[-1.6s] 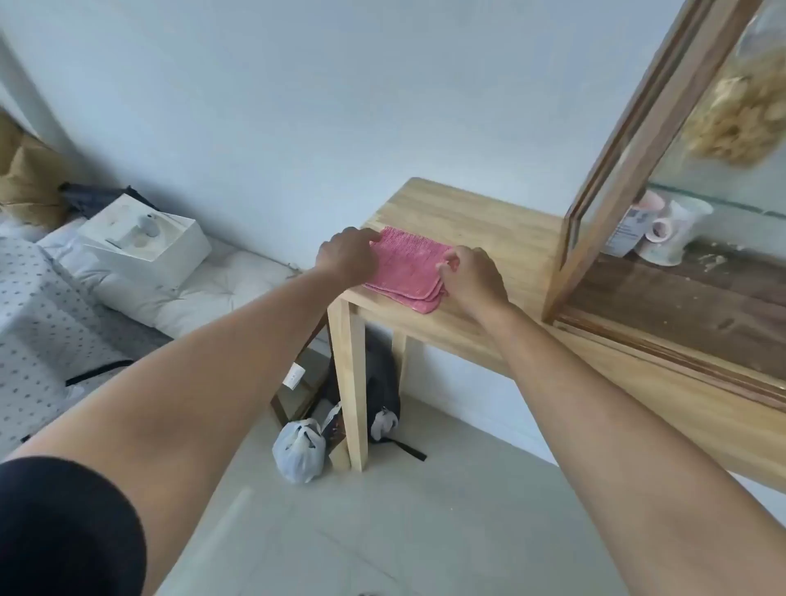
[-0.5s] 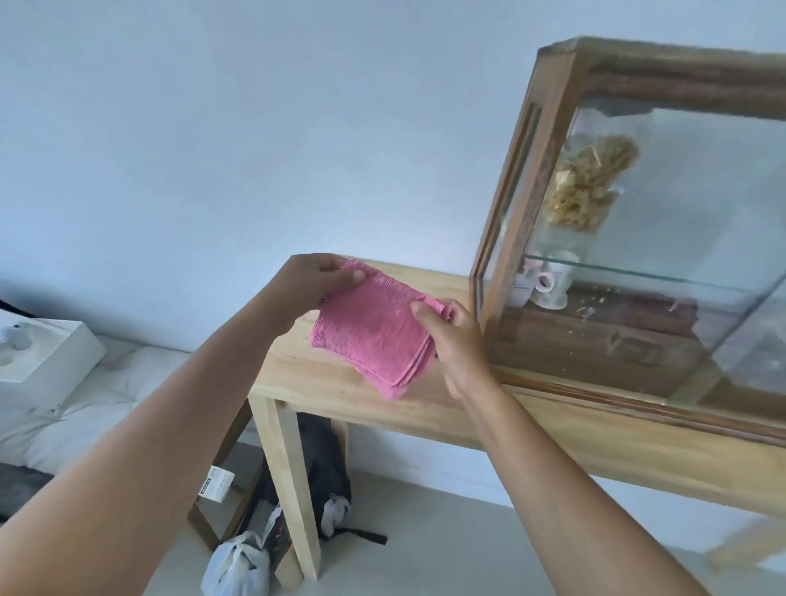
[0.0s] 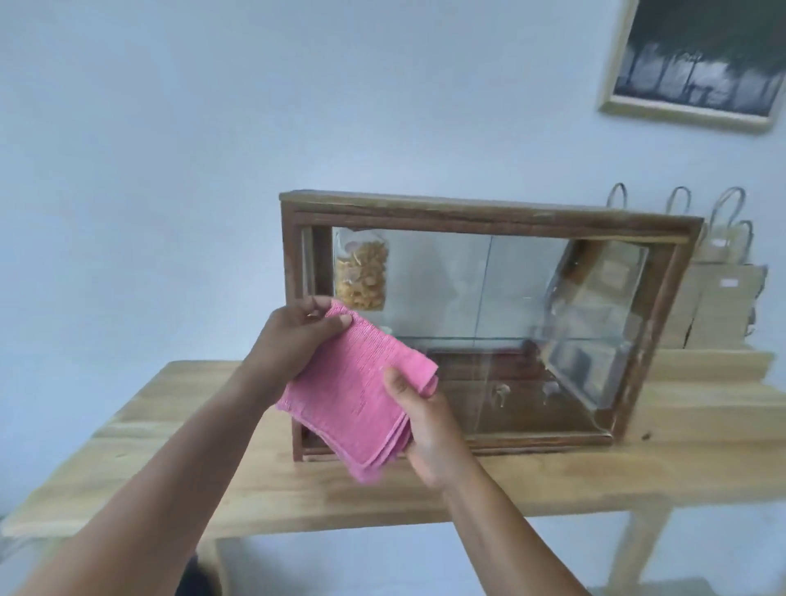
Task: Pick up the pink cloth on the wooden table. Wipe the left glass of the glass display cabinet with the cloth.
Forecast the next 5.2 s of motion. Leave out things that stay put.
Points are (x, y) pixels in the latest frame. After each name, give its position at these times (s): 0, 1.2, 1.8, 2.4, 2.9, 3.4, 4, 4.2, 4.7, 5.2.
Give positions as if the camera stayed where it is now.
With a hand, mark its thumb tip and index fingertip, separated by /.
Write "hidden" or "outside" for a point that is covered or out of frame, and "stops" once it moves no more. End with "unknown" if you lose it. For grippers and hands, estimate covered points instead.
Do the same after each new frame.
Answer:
pink cloth: (356, 388) (352, 266) (351, 372) (352, 427) (456, 345) (423, 377) (413, 296) (362, 399) (356, 356) (413, 277)
left hand: (357, 314)/(346, 313) (289, 203)/(299, 192) (320, 239)/(292, 192) (320, 241)/(297, 195) (320, 240)/(297, 195) (320, 239)/(295, 192) (320, 240)/(295, 191) (318, 239)/(294, 190) (318, 237)/(293, 188) (276, 207)/(294, 190)
right hand: (380, 364)/(370, 366) (304, 289)/(315, 245) (335, 405)/(310, 371) (356, 448)/(327, 431) (435, 361)/(435, 322) (397, 402)/(386, 365) (377, 310)/(394, 271) (353, 425)/(331, 391) (336, 382)/(323, 343) (372, 287)/(401, 247)

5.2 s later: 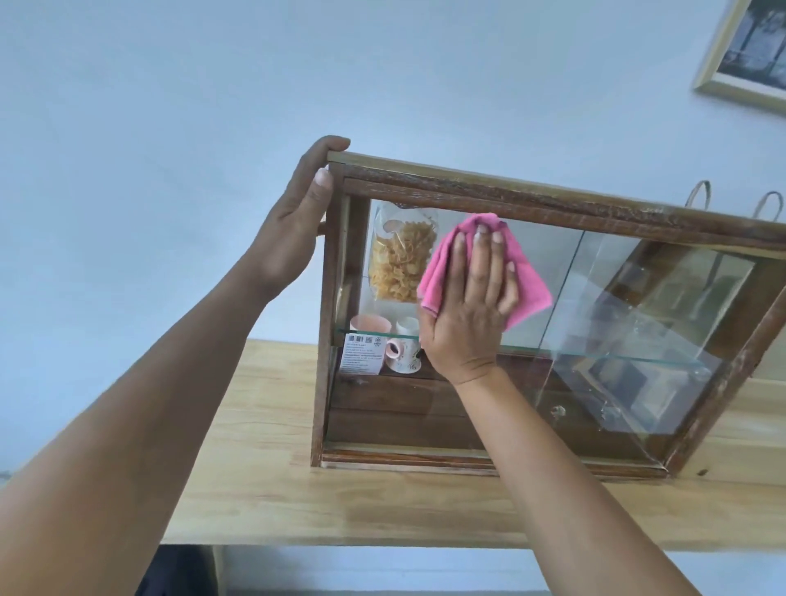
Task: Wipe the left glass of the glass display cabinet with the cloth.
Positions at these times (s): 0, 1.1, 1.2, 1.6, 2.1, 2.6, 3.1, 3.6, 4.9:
pink cloth: (481, 273) (380, 366) (371, 413) (418, 450) (513, 368) (508, 385) (445, 421) (416, 394) (511, 320)
left hand: (325, 168)/(348, 148) (344, 266)/(326, 230) (351, 272)/(326, 233) (364, 276)/(328, 245) (368, 277)/(331, 250) (358, 274)/(322, 241) (364, 278)/(328, 244) (360, 279)/(327, 241) (357, 290)/(326, 247)
right hand: (429, 281)/(469, 234) (362, 378)/(343, 348) (358, 427)/(336, 404) (399, 460)/(382, 456) (503, 351)/(501, 330) (479, 408)/(469, 369) (443, 442)/(411, 410) (407, 416)/(382, 382) (504, 313)/(499, 298)

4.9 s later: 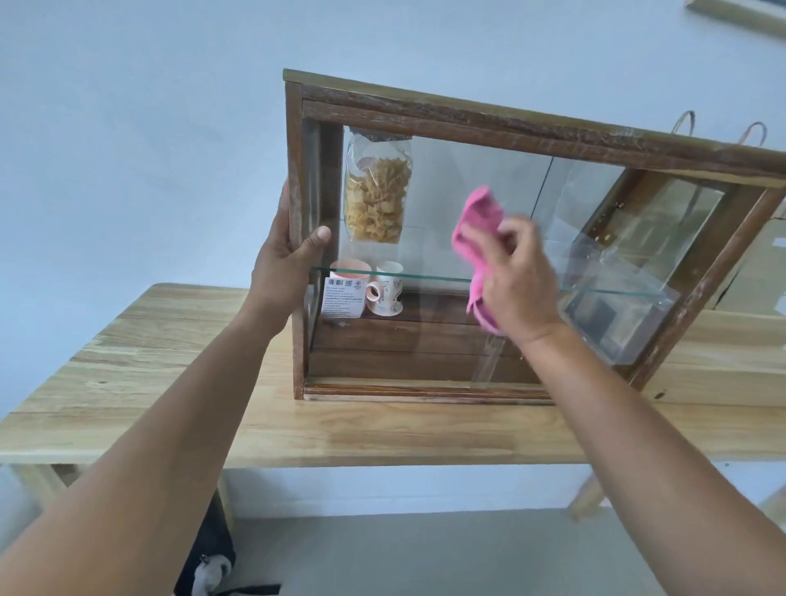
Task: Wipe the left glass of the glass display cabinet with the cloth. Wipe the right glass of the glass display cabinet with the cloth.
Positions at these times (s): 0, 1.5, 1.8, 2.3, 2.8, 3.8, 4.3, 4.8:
pink cloth: (479, 252) (342, 392) (438, 386) (579, 233) (733, 236) (589, 341) (539, 364) (536, 375)
left hand: (326, 226)/(292, 182) (322, 226)/(295, 188) (360, 215)/(329, 141) (523, 157)/(531, 103) (555, 163)/(524, 106) (540, 182)/(532, 114) stops
right hand: (471, 244)/(469, 230) (318, 394)/(318, 387) (430, 396)/(418, 382) (525, 243)/(557, 197) (686, 231)/(748, 195) (563, 356)/(551, 329) (531, 381)/(510, 358) (540, 390)/(505, 376)

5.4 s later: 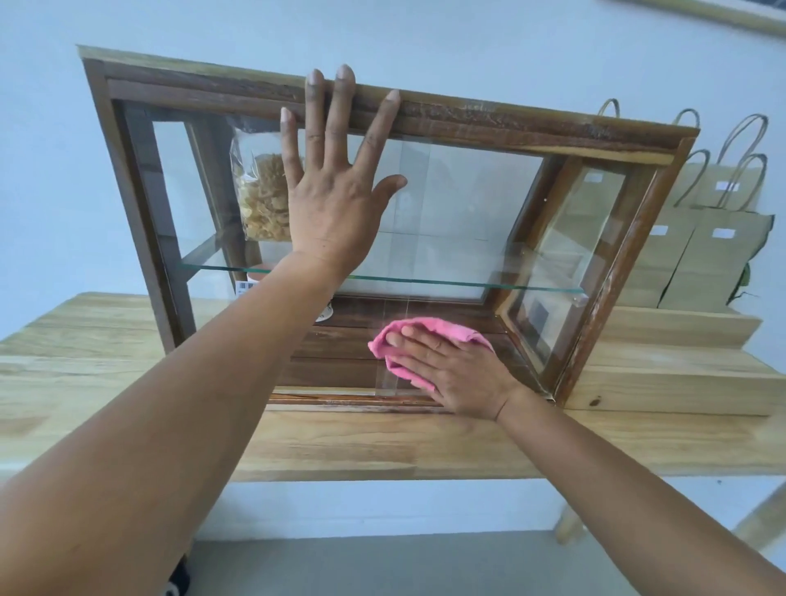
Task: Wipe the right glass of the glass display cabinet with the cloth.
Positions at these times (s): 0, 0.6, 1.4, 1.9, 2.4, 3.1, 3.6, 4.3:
pink cloth: (425, 349) (407, 372) (430, 396) (544, 374) (523, 369) (573, 281) (556, 402) (482, 402)
left hand: (395, 169)/(378, 91) (411, 173)/(383, 94) (413, 156)/(383, 89) (409, 159)/(387, 91) stops
right hand: (416, 372)/(391, 342) (393, 403)/(371, 366) (418, 409)/(403, 405) (556, 379)/(550, 369) (523, 371)/(522, 351) (584, 295)/(576, 275) (540, 403)/(525, 394) (464, 408)/(449, 393)

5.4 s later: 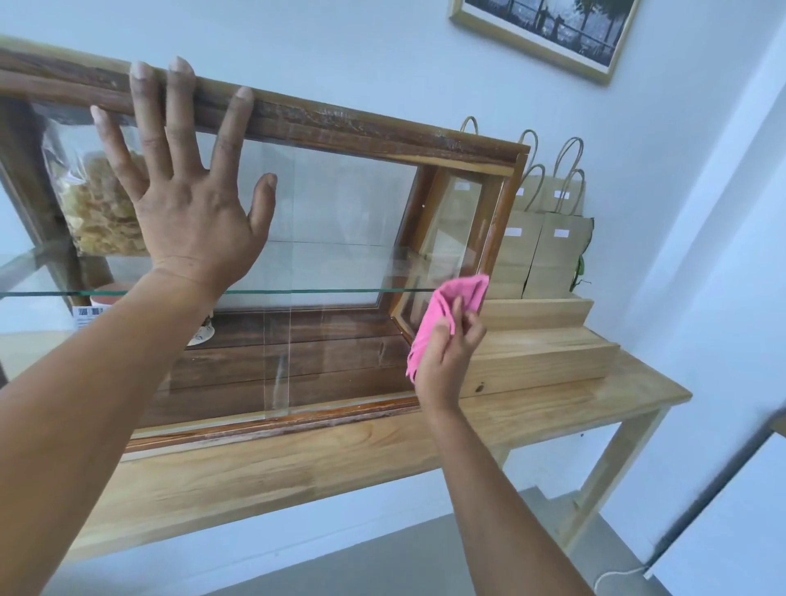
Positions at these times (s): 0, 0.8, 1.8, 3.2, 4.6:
pink cloth: (443, 318) (360, 223) (360, 222) (351, 278) (421, 337)
left hand: (263, 164)/(232, 90) (233, 162)/(229, 88) (251, 174)/(231, 93) (248, 180)/(233, 99) (250, 181)/(235, 98)
right hand: (442, 318)/(458, 300) (355, 221)/(366, 185) (327, 254)/(345, 203) (329, 309)/(329, 260) (398, 360)/(414, 306)

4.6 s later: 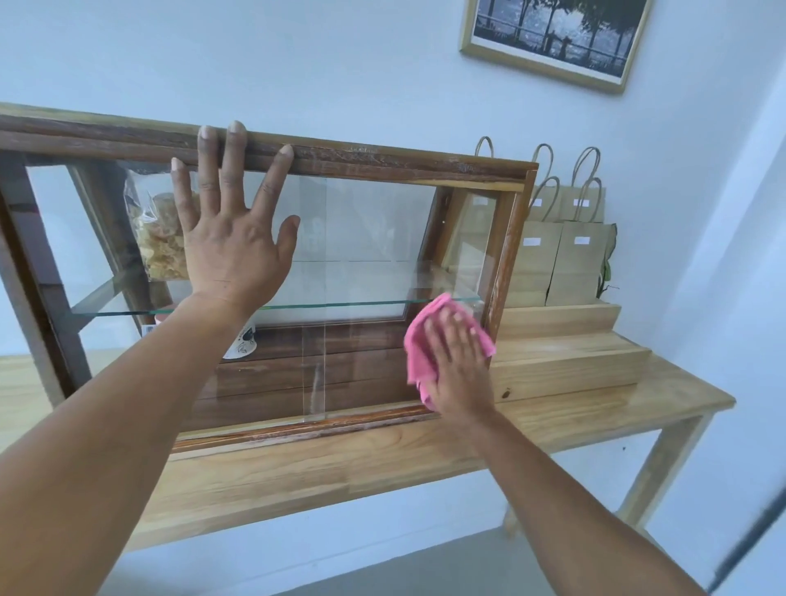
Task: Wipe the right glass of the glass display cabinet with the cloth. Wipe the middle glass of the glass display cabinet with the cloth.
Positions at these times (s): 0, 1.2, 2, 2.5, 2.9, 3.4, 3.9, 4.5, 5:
pink cloth: (445, 344) (240, 276) (132, 368) (135, 430) (281, 438) (233, 447) (341, 244) (317, 277) (494, 235)
left hand: (289, 211)/(276, 145) (104, 254)/(75, 184) (36, 238)/outside (74, 297)/(35, 244) (84, 302)/(44, 262) (84, 303)/outside (230, 238)/(212, 174) (259, 241)/(234, 185) (308, 254)/(295, 201)
right hand: (424, 367)/(436, 315) (220, 313)/(206, 261) (156, 377)/(87, 369) (148, 445)/(105, 426) (292, 451)/(263, 430) (251, 465)/(224, 439) (351, 250)/(348, 214) (329, 294)/(310, 255) (494, 256)/(502, 220)

